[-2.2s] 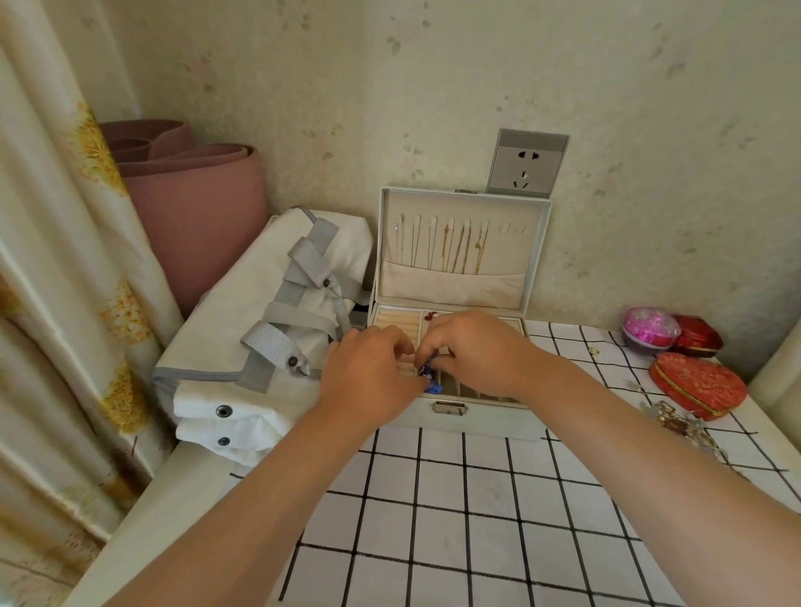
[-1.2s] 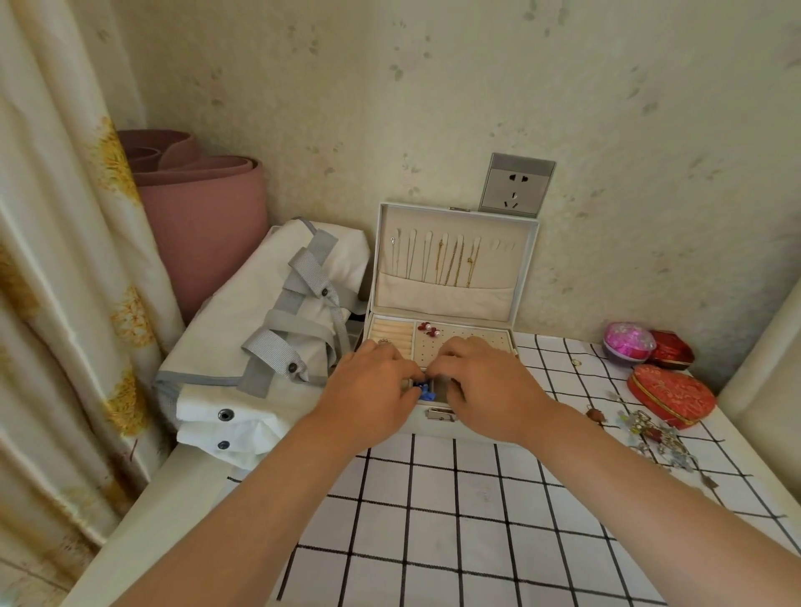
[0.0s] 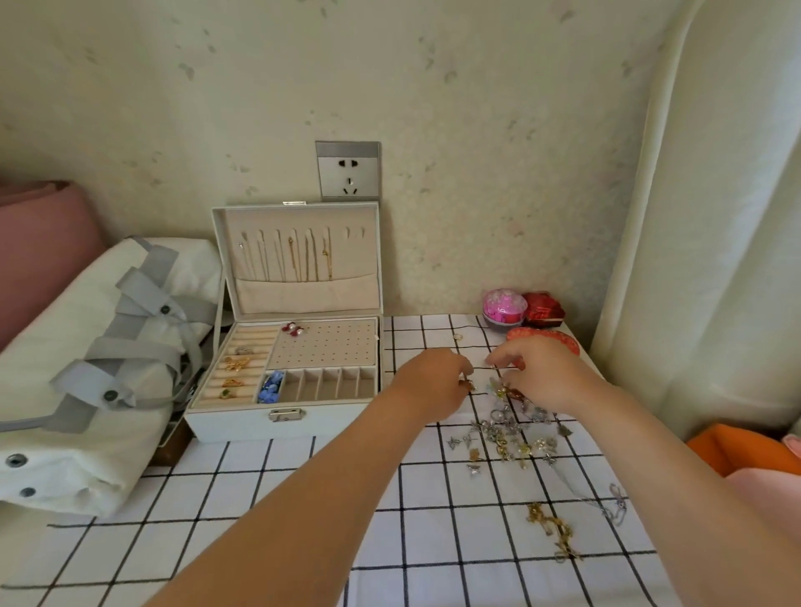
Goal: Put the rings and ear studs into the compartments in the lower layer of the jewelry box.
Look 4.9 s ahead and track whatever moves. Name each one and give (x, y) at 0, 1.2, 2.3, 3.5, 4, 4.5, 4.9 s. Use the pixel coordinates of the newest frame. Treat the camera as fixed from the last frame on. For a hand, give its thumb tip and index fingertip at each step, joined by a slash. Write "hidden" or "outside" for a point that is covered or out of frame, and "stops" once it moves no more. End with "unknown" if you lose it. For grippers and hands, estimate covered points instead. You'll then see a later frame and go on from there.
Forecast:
reddish-brown earring: (514, 394) (479, 352) (293, 344) (296, 371) (294, 375) (292, 380) (291, 384)
reddish-brown earring: (467, 386) (459, 350) hidden hidden hidden hidden (288, 394)
left hand: (467, 381)/(471, 367) (454, 341)/(460, 343) (274, 391)/(278, 377) (283, 377)/(297, 373) (278, 388)/(289, 387) (315, 384)/(325, 375) (447, 416)/(458, 412)
right hand: (506, 375)/(484, 361) (483, 333)/(470, 341) (292, 343)/(283, 327) (300, 369)/(283, 374) (288, 386)/(288, 389) (348, 382)/(338, 381) (499, 425)/(484, 416)

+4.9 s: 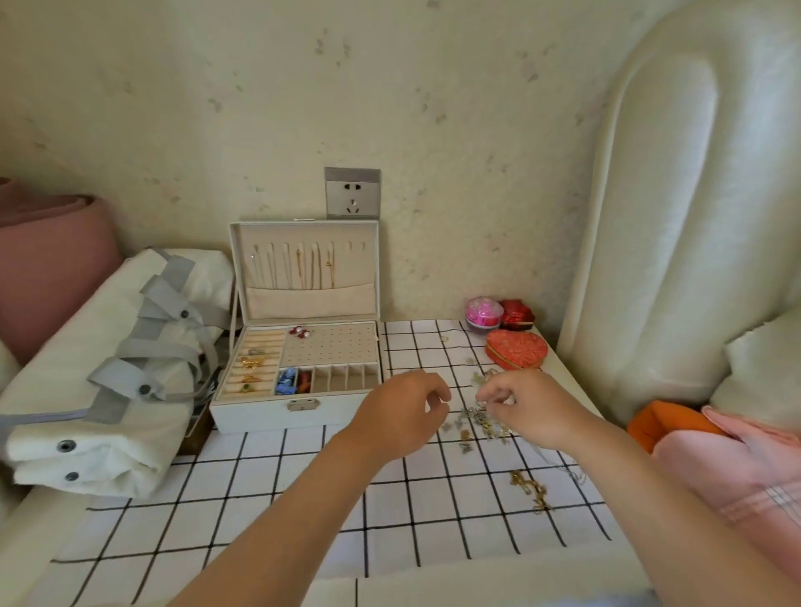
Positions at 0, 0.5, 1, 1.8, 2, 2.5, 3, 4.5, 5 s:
small red ear stud: hidden hidden hidden hidden hidden hidden (480, 381) (319, 355) (314, 324)
small red ear stud: hidden hidden hidden hidden hidden hidden (469, 406) (309, 354) (271, 343)
left hand: (443, 400)/(452, 396) (467, 433)/(474, 430) (457, 396)/(462, 395) (459, 402)/(468, 400) (469, 408)/(482, 405) (470, 414)/(479, 409) (470, 395)/(472, 395) (313, 357)/(317, 362) (275, 344)/(267, 344)
right hand: (485, 407)/(473, 400) (500, 463)/(492, 452) (495, 429)/(484, 426) (494, 434)/(488, 435) (491, 432)/(484, 430) (486, 421)/(480, 423) (487, 387)/(479, 377) (313, 363)/(315, 351) (306, 322)/(307, 318)

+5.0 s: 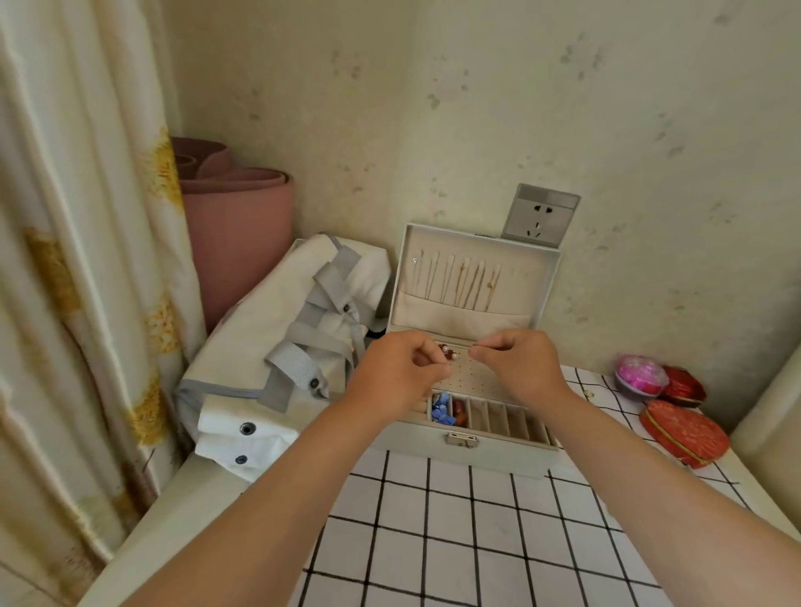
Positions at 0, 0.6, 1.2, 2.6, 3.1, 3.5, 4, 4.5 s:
small red ear stud: (448, 365) (425, 333) (428, 316) (468, 357) stops
small pale gold earring: hidden hidden hidden hidden hidden hidden (618, 392) (627, 406)
left hand: (451, 367)/(446, 366) (424, 328)/(425, 329) (429, 315)/(430, 318) (458, 395)/(453, 371) (463, 390)/(455, 369) (503, 382)/(500, 365) (612, 388)/(611, 378) (589, 408)/(601, 407)
right hand: (468, 346)/(471, 343) (457, 345)/(458, 350) (429, 319)/(424, 315) (481, 356)/(476, 371) (475, 357)/(472, 357) (559, 362)/(550, 352) (654, 426)/(633, 415) (663, 452)/(640, 436)

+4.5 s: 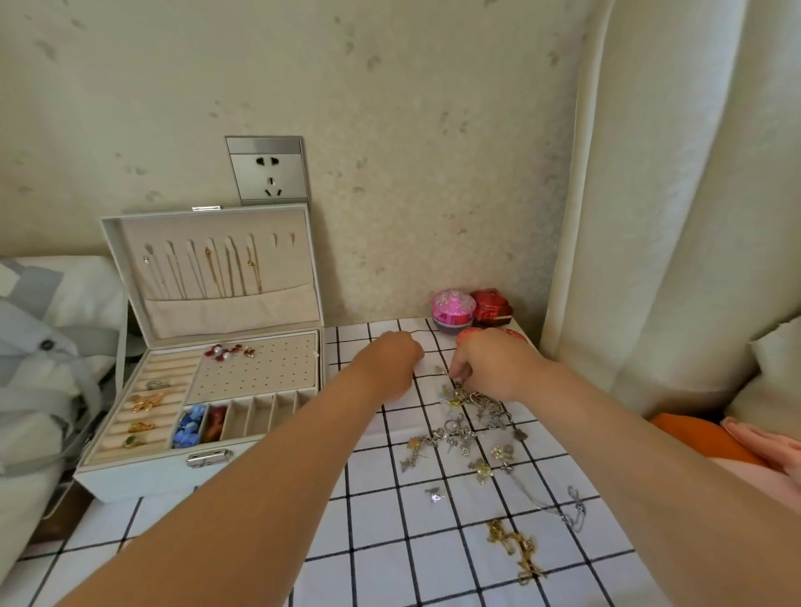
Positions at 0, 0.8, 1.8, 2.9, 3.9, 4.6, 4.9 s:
small yellow-green earring: (454, 386) (438, 392) (297, 406) hidden (307, 419) stops
small pale gold earring: (404, 352) (414, 375) (244, 387) hidden hidden hidden hidden
silver ear stud: (436, 494) (436, 494) (436, 494) (436, 494) (436, 494) (432, 495) (406, 451)
left hand: (398, 360)/(417, 353) (400, 364)/(413, 371) (239, 385)/(254, 381) (269, 432)/(277, 393) (406, 484)/(424, 457) (356, 463)/(404, 448) (384, 455)/(403, 418)
right hand: (468, 381)/(448, 372) (439, 370)/(430, 372) (297, 403)/(289, 409) (287, 410)/(286, 429) (416, 441)/(409, 443) (429, 502)/(422, 492) (403, 451)/(403, 452)

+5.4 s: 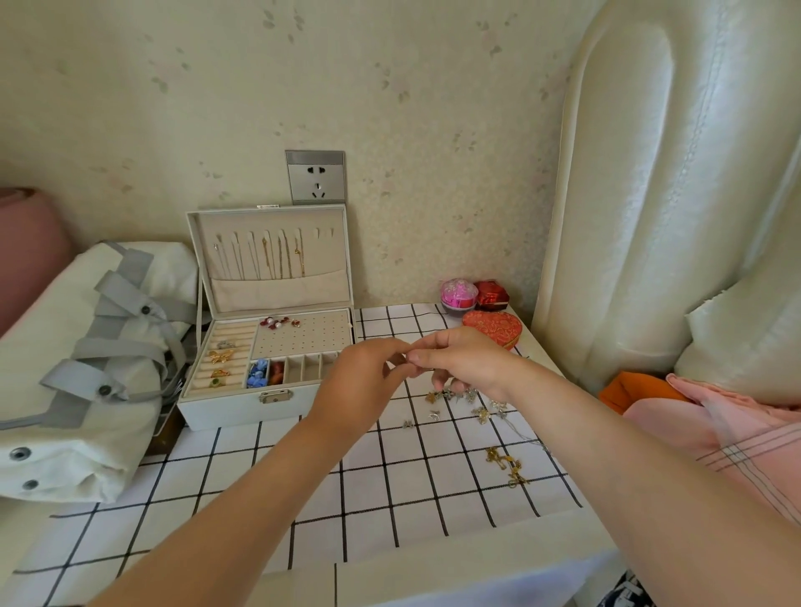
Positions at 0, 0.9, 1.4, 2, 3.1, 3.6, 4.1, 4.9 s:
silver ear stud: (405, 358) (402, 376) (310, 344) (237, 335) hidden hidden hidden hidden
silver ear stud: (434, 414) (414, 396) (320, 339) (259, 333) (210, 303) (212, 314) (254, 325) (257, 332)
left hand: (415, 363)/(423, 355) (401, 378)/(407, 366) (302, 348)/(311, 338) (234, 335)/(231, 332) (202, 302)/(217, 299) (214, 312)/(219, 321) (242, 350)/(246, 331) (247, 357)/(249, 344)
right hand: (408, 357)/(407, 357) (411, 392)/(414, 397) (331, 337)/(322, 338) (268, 335)/(263, 331) (221, 302)/(214, 298) (219, 320)/(211, 309) (261, 320)/(258, 326) (263, 330)/(261, 339)

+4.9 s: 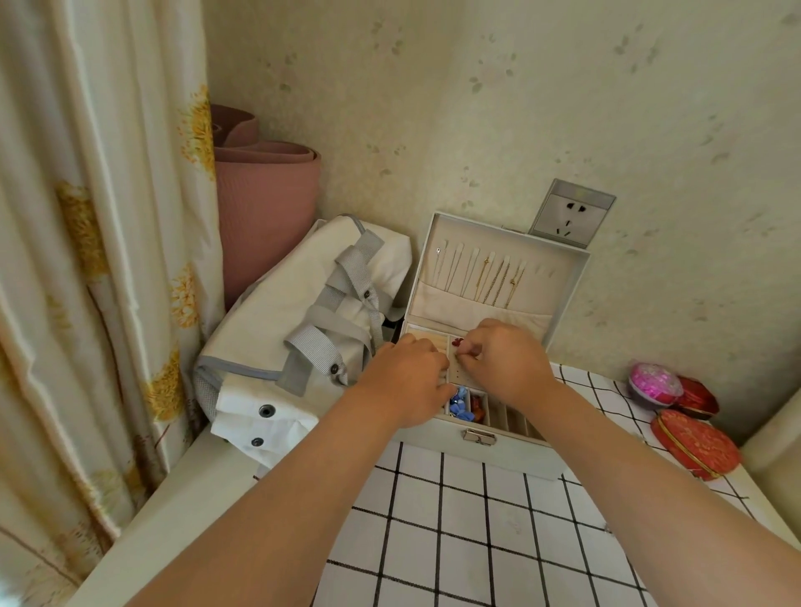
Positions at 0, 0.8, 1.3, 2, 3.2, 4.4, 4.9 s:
silver ear stud: hidden (464, 333) (457, 330) (470, 343) hidden hidden (501, 369)
left hand: (455, 381)/(448, 363) (463, 334)/(474, 327) (453, 321)/(452, 321) (455, 341)/(459, 327) (469, 382)/(466, 342) (501, 376)/(497, 342) (667, 466)/(669, 441)
right hand: (462, 353)/(458, 361) (464, 334)/(456, 336) (456, 338)/(453, 321) (474, 339)/(467, 337) (467, 358)/(466, 355) (511, 367)/(508, 360) (691, 470)/(676, 449)

